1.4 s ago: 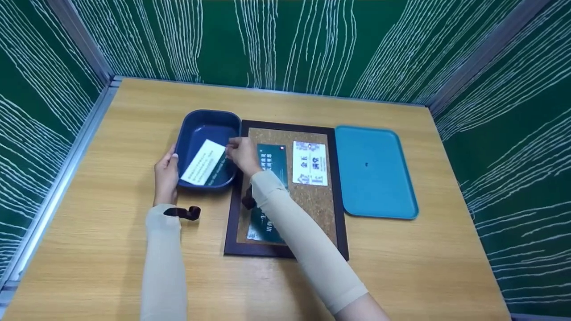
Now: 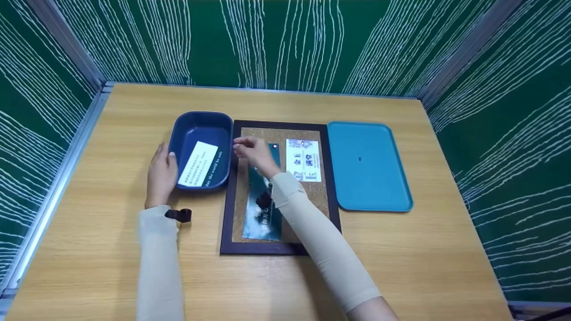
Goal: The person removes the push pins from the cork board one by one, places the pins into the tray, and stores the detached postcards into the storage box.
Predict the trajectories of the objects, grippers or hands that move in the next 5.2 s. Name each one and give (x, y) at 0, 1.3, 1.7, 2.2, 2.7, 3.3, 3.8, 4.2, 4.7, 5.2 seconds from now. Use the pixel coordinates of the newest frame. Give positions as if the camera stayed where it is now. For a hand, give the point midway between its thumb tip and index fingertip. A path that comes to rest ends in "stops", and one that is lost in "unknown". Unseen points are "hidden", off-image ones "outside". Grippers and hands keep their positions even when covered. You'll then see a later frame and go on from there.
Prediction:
left hand: (181, 144) (267, 177) (275, 193) (283, 205) (286, 211) unknown
right hand: (246, 142) (274, 167) (282, 175) (289, 181) (290, 187) stops

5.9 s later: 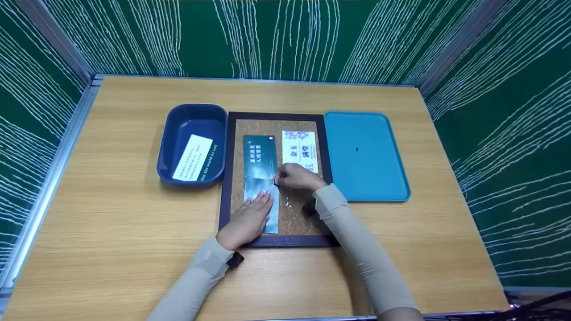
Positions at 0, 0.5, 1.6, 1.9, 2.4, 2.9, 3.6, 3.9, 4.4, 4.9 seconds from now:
silver push pin: (276, 181) (276, 181) (282, 178) (287, 175) (297, 168) (309, 164) (327, 159) (333, 156) (347, 153) (357, 152)
right hand: (288, 181) (289, 181) (298, 177) (303, 173) (312, 167) (324, 164) (340, 158) (347, 157) (361, 154) (370, 152)

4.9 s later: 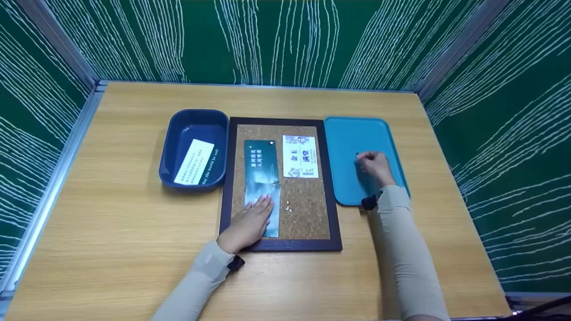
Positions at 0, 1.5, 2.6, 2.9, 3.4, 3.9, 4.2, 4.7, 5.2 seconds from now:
right hand: (369, 157) (371, 158) (375, 149) (363, 146) (338, 151) (319, 164) (309, 173) (299, 181) (298, 184)

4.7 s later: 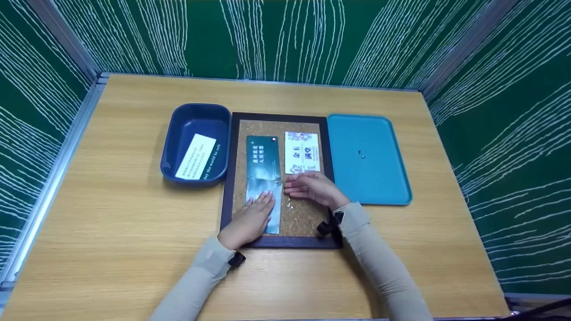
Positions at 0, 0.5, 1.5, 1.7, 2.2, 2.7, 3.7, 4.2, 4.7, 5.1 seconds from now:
right hand: (301, 178) (300, 181) (300, 182) (301, 182) (298, 181) (295, 182) (291, 184) stops

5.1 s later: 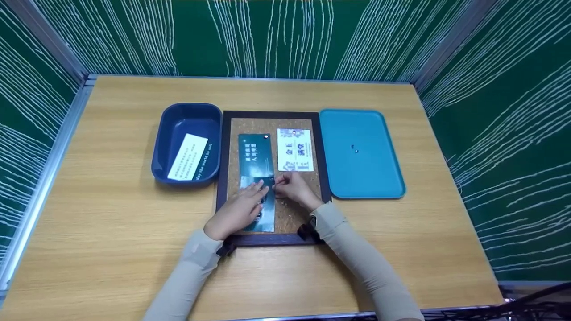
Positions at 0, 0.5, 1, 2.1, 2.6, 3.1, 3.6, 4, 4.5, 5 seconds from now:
dark green postcard with white Chinese text: (257, 203) (256, 203) (256, 203) (257, 203) (256, 203) (256, 203) (256, 201) (253, 195) (246, 179) (233, 164)
left hand: (277, 194) (248, 155) (202, 133) (163, 138) (166, 142) stops
right hand: (285, 185) (285, 186) (285, 186) (285, 186) (285, 186) (285, 185) (286, 183) (283, 176) (277, 161) (267, 146)

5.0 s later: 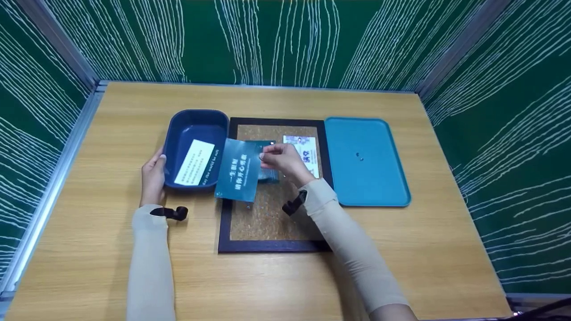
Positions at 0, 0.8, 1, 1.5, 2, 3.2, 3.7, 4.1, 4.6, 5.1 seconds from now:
dark green postcard with white Chinese text: (239, 170) (220, 150) (214, 148) (205, 147) (198, 153) (195, 161) (198, 164) stops
right hand: (273, 153) (256, 137) (251, 136) (239, 135) (229, 138) stops

